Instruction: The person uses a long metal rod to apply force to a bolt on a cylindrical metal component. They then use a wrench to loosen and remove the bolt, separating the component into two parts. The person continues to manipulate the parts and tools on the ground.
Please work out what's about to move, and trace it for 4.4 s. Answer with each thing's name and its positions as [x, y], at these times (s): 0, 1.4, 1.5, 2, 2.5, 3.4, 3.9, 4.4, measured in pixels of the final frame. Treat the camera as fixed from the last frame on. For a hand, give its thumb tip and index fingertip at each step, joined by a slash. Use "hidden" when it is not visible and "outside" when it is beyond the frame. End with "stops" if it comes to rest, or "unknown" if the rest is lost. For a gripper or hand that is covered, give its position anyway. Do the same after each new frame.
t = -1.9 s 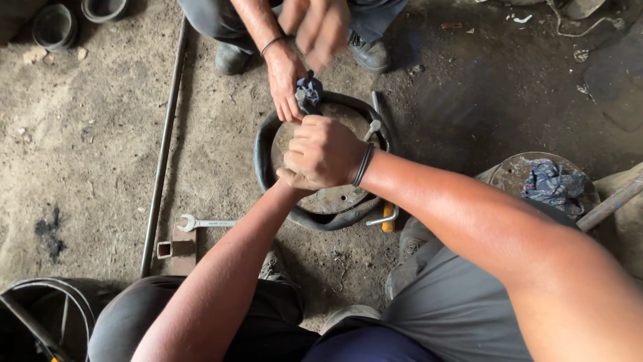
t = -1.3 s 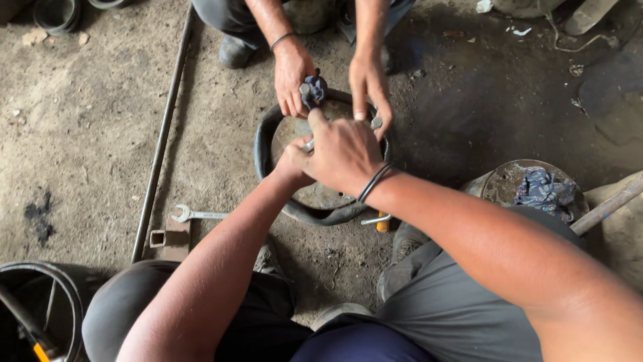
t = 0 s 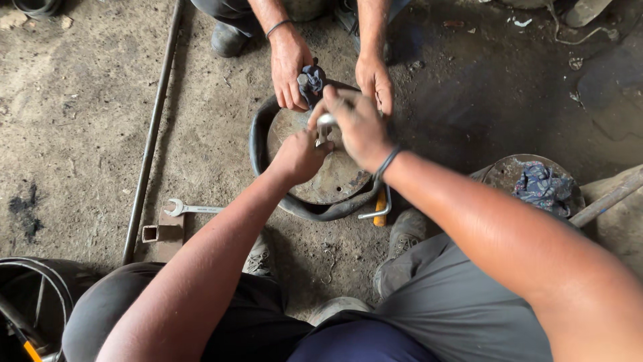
L-shaped socket wrench: [323, 127] [331, 136] [327, 131] [328, 134] [331, 145] [349, 116] [332, 124] [334, 137]
left hand: [331, 145]/[316, 147] [326, 150]/[327, 144] [327, 149]/[328, 144] [331, 155]/[338, 134] [335, 153]/[339, 132] [358, 119]/[343, 112] [342, 141]/[334, 109] [350, 140]/[323, 156]
right hand: [325, 97]/[316, 124] [308, 138]/[337, 154] [304, 135]/[324, 157] [311, 130]/[318, 149] [316, 142]/[322, 152] [356, 121]/[351, 120] [329, 147]/[340, 148] [338, 148]/[335, 138]

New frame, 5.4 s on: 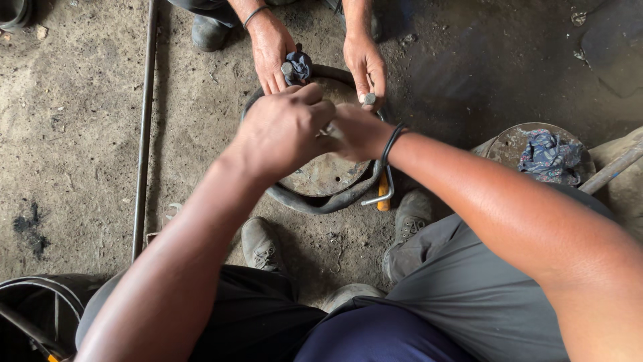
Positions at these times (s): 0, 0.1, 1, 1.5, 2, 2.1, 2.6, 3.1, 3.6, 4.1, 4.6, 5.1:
L-shaped socket wrench: [323, 131] [341, 116] [315, 124] [314, 131] [299, 133] [299, 132] [300, 131] [299, 132] [310, 127] [300, 115] [323, 128] [324, 146]
left hand: [340, 144]/[325, 118] [342, 115]/[326, 103] [321, 124]/[297, 115] [317, 145]/[322, 121] [307, 155]/[317, 114] [307, 158]/[313, 113] [303, 165]/[321, 109] [298, 164]/[318, 111] [322, 158]/[324, 109] [286, 75]/[293, 88] [339, 133]/[317, 159] [313, 152]/[325, 128]
right hand: [321, 141]/[324, 133] [321, 139]/[323, 135] [321, 126]/[314, 121] [315, 135]/[316, 123] [325, 136]/[332, 135] [325, 161]/[341, 154] [324, 246]/[338, 243] [314, 191]/[333, 194] [342, 179]/[364, 187] [312, 131]/[311, 119] [319, 135]/[318, 130] [320, 154]/[322, 146]

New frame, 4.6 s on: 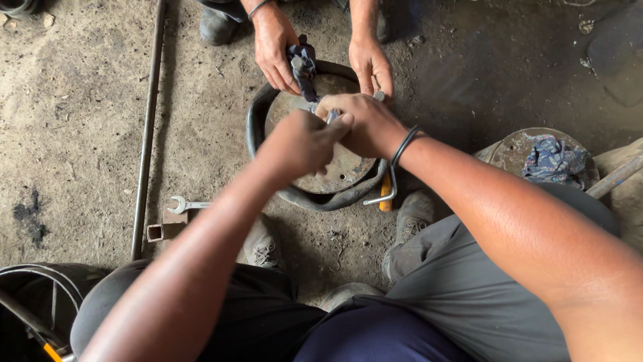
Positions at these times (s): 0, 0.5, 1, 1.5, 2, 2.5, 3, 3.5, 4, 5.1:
L-shaped socket wrench: [333, 119] [331, 137] [321, 117] [335, 121] [330, 122] [335, 107] [324, 99] [308, 103] [199, 166] [172, 249]
left hand: [350, 125]/[324, 149] [322, 142]/[336, 119] [320, 80]/[311, 95] [331, 137]/[327, 103] [317, 85]/[318, 82] [321, 128]/[349, 115] [302, 99]/[303, 73] [293, 69]/[294, 88] [122, 112]/[140, 137] [167, 229]/[160, 231]
right hand: [327, 125]/[327, 120] [325, 145]/[327, 137] [313, 136]/[319, 135] [323, 137]/[321, 111] [322, 140]/[329, 138] [326, 134]/[325, 127] [313, 123]/[325, 129] [299, 124]/[300, 113] [306, 136]/[306, 131] [297, 136]/[293, 141]

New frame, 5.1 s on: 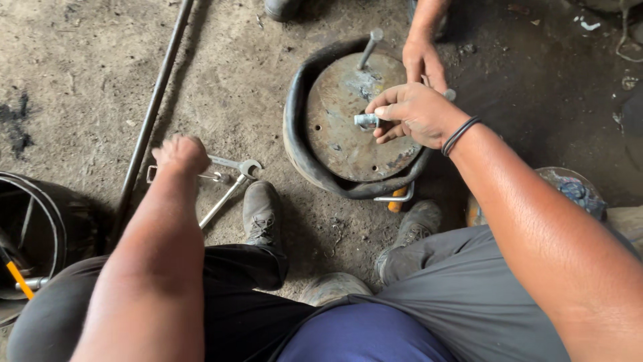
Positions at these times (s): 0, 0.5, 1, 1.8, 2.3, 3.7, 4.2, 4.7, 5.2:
L-shaped socket wrench: [201, 175] [257, 119] stops
round metal lid with two long bolt handles: [366, 118] [366, 118] [366, 118] [403, 113] [405, 115] [605, 195] outside outside [587, 180]
left hand: [205, 154]/[196, 154] [354, 121]/[355, 112] [255, 147]/[244, 149] [439, 23]/[429, 31] [422, 10]/[415, 37] outside [598, 92]/[570, 98] [577, 115]/[562, 111] [557, 111]/[548, 65]
right hand: [379, 110]/[371, 114] [373, 106]/[363, 107] [362, 131]/[367, 120] [485, 54]/[476, 73] [491, 51]/[475, 82] outside outside outside outside

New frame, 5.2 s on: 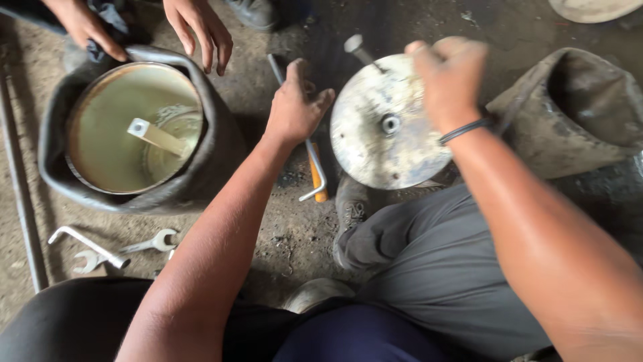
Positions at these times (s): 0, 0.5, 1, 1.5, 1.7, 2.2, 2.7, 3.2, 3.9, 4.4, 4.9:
round metal lid with two long bolt handles: [392, 123] [311, 183] [288, 190] [283, 190] [281, 187] [277, 188] [285, 186] [301, 181] [305, 175] [299, 164] [300, 173]
left hand: [329, 92]/[300, 65] [276, 143]/[272, 141] [261, 159]/[262, 160] [257, 156]/[259, 155] [251, 151]/[253, 160] [254, 150]/[250, 162] [267, 147]/[259, 161] [275, 146]/[266, 159] [274, 137]/[255, 148] [270, 127]/[252, 142] [269, 146]/[261, 140]
right hand: [415, 47]/[429, 72] [306, 165]/[320, 171] [282, 210]/[297, 213] [287, 222]/[290, 219] [303, 208]/[303, 206] [302, 211]/[302, 203] [307, 208]/[312, 208] [313, 214]/[316, 210] [299, 219]/[303, 209] [290, 208]/[291, 201] [291, 216]/[291, 208]

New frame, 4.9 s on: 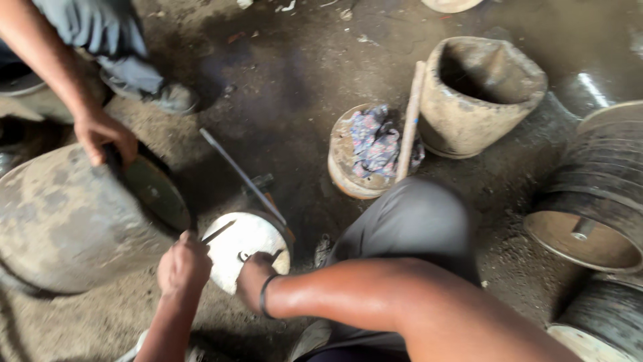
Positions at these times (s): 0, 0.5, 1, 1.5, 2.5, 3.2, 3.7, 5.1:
round metal lid with two long bolt handles: [244, 253] [238, 250] [240, 271] [239, 274] [236, 270] [238, 264] [239, 256] [235, 256]
left hand: [203, 248]/[195, 248] [194, 246]/[183, 240] [200, 256]/[195, 261] [207, 257]/[191, 259] [211, 253]/[195, 261] [202, 247]/[194, 255] [199, 243]/[192, 245] [201, 243]/[183, 246]
right hand: [257, 296]/[255, 288] [255, 302]/[255, 295] [263, 296]/[265, 289] [266, 291]/[269, 287] [265, 289]/[268, 282] [265, 286]/[268, 282] [263, 286]/[264, 280] [258, 286]/[260, 278]

